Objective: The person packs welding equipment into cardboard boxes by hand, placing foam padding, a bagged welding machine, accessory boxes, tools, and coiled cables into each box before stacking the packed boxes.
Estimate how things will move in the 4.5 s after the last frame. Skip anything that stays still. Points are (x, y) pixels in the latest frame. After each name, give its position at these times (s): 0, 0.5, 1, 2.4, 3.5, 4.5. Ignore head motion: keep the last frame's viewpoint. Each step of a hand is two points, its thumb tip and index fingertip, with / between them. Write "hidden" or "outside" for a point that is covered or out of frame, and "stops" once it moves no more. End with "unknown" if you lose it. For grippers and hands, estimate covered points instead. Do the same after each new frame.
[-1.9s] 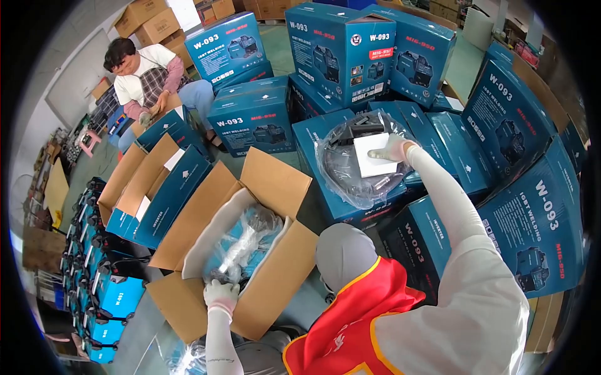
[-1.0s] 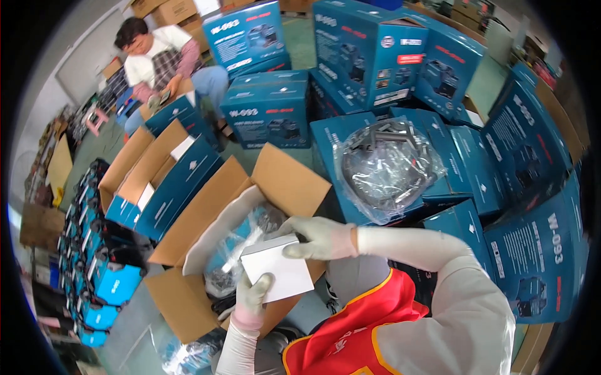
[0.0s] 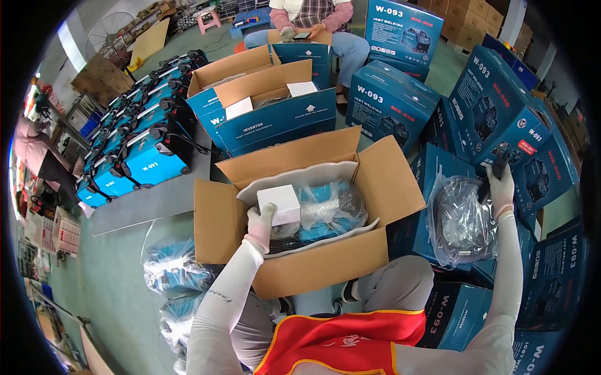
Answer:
black plastic handle: (497, 169) (321, 202) (312, 200) (287, 210) (275, 199) (267, 198)
black wire brush: (501, 161) (325, 190) (313, 196) (326, 192) (275, 195) (262, 196)
left hand: (272, 205)/(268, 202) (287, 207)/(279, 190) (309, 239)/(303, 215) (273, 215)/(275, 213) (285, 202)/(284, 204) (295, 209)/(293, 195)
right hand: (489, 167)/(492, 162) (314, 196)/(318, 192) (309, 210)/(310, 207) (337, 178)/(338, 177) (300, 220)/(296, 212) (303, 200)/(298, 198)

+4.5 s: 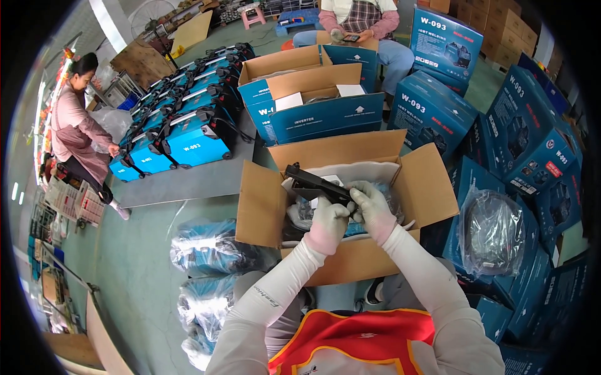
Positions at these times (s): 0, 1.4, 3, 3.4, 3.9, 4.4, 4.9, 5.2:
small white accessory box: (330, 182) (330, 182) (330, 182) (330, 182) (330, 182) (330, 182) (324, 195) (325, 197)
black plastic handle: (317, 187) (405, 176) hidden (398, 188) hidden hidden hidden hidden
black wire brush: (317, 181) (409, 172) hidden hidden hidden hidden hidden hidden
bagged blue welding machine: (346, 208) (346, 208) (346, 208) (346, 208) (357, 211) (357, 213) (363, 212) (363, 212)
left hand: (342, 201)/(342, 187) (294, 194)/(304, 194) (315, 224)/(304, 199) (342, 235)/(340, 218) (368, 215)/(362, 205) (355, 218)/(348, 212) (322, 221)/(311, 190) (328, 215)/(312, 188)
right hand: (351, 193)/(346, 191) (418, 174)/(418, 168) (404, 177)/(401, 175) (402, 177)/(398, 172) (398, 178)/(395, 174) (395, 181)/(390, 179) (387, 184)/(384, 180) (390, 181)/(386, 176)

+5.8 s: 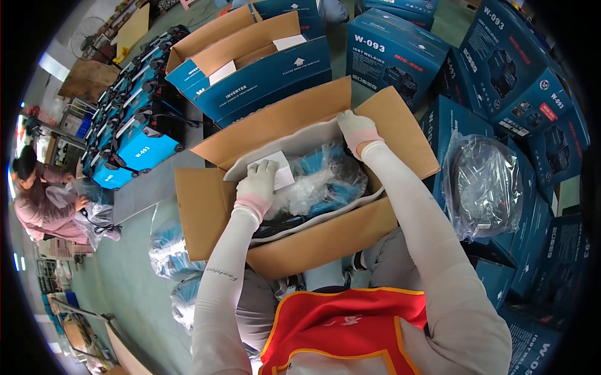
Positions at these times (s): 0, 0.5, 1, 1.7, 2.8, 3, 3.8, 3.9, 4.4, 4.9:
small white accessory box: (273, 171) (335, 162) (347, 163) (363, 164) (372, 169) (372, 169) (368, 167) (365, 166) (353, 160) (358, 160)
bagged blue welding machine: (314, 186) (314, 186) (314, 186) (314, 186) (304, 188) (303, 186) (301, 188) (298, 189) (302, 192) (303, 194)
left hand: (274, 191)/(273, 165) (320, 169)/(316, 159) (353, 167)/(322, 166) (373, 191)/(356, 134) (281, 192)/(278, 188) (284, 193)/(279, 187) (289, 190)/(291, 177) (289, 190)/(290, 178) (287, 194)/(287, 183) (300, 197)/(306, 183)
right hand: (351, 131)/(343, 121) (353, 127)/(345, 122) (351, 127)/(343, 125) (352, 132)/(344, 128) (355, 126)/(349, 122) (351, 123)/(349, 113) (373, 186)/(358, 156) (371, 185)/(356, 158) (357, 156)/(350, 138) (357, 180)/(348, 132)

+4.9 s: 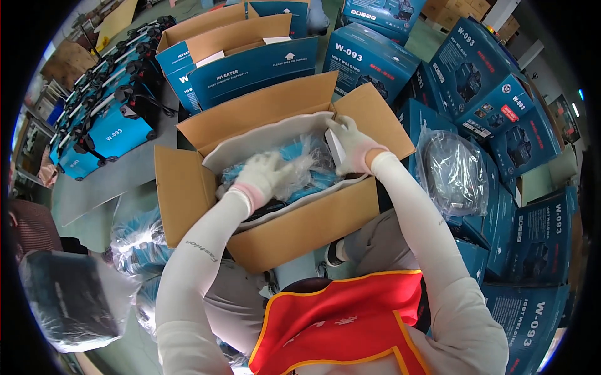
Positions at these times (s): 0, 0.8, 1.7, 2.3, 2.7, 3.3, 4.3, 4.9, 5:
small white accessory box: (336, 148) (331, 163) (336, 167) stops
bagged coiled torch hose with red trigger: (453, 174) (453, 174) (453, 174) (448, 171) (489, 115) (227, 112) (173, 128) (205, 122) (206, 117)
small bagged black cable bundle: hidden hidden hidden hidden (444, 194) (452, 176) (268, 94) (274, 166) (275, 167)
left hand: (278, 184)/(284, 170) (330, 172)/(315, 168) (287, 197)/(278, 194) (308, 210)/(307, 201) (400, 204)/(370, 153) (166, 157)/(169, 140) (129, 182)/(125, 171) (139, 179)/(134, 170) (142, 176)/(138, 165)
right hand: (337, 165)/(330, 121) (324, 145)/(324, 138) (434, 129)/(436, 123) (478, 179)/(475, 179) (533, 117)/(536, 94) (427, 185)/(430, 161) (342, 69)/(329, 41) (312, 153)/(308, 146) (308, 160)/(301, 152)

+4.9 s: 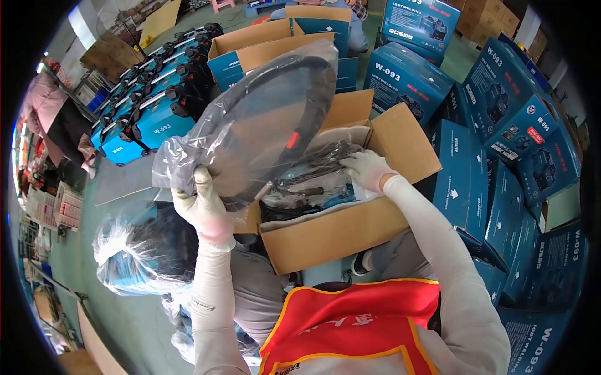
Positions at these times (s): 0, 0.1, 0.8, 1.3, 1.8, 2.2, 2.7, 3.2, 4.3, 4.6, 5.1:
bagged coiled torch hose with red trigger: (258, 128) (260, 124) (298, 141) (234, 129) (249, 146) (246, 140) (321, 146) (309, 179) stops
left hand: (198, 168)/(192, 160) (202, 166)/(197, 156) (232, 158)/(225, 144) (188, 168)/(183, 163) (192, 176)/(187, 174) (199, 172)/(191, 163) (279, 173)/(264, 157) (252, 197)/(258, 188) (320, 213)/(332, 198) (265, 165)/(261, 140) (188, 176)/(207, 175)
right hand: (349, 166)/(346, 159) (345, 171)/(339, 163) (359, 125)/(352, 120) (317, 200)/(308, 188) (322, 172)/(318, 171) (325, 165)/(323, 162) (390, 103)/(370, 105) (354, 156)/(351, 146) (341, 189)/(337, 169) (349, 186)/(343, 168) (427, 136)/(439, 124)

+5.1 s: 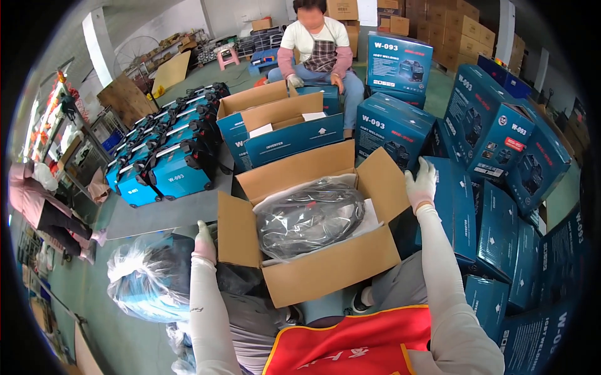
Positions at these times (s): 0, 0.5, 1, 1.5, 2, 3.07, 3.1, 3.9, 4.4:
bagged coiled torch hose with red trigger: (310, 218) (310, 218) (314, 216) (314, 216) (305, 211) (339, 167) (339, 167) (341, 142) (338, 143)
open teal carton with foam lining: (315, 223) (308, 228) (315, 225) (316, 223) (307, 217) (340, 180) (340, 180) (341, 151) (338, 156)
teal W-093 carton with folded flaps: (446, 212) (446, 212) (446, 212) (446, 212) (446, 212) (444, 223) (433, 216) (438, 218) (401, 197)
left hand: (201, 218)/(217, 220) (262, 234)/(256, 228) (284, 255)/(251, 243) (249, 234)/(265, 230) (253, 228)/(262, 224) (271, 230)/(270, 224) (272, 243)/(271, 236) (310, 206)/(308, 192) (318, 189)/(308, 178)
right hand: (407, 174)/(417, 160) (365, 231)/(364, 201) (372, 222)/(384, 214) (382, 214)/(389, 212) (383, 216)/(382, 209) (438, 249)/(442, 232) (432, 250)/(436, 230) (448, 269)/(465, 234) (387, 228)/(386, 220)

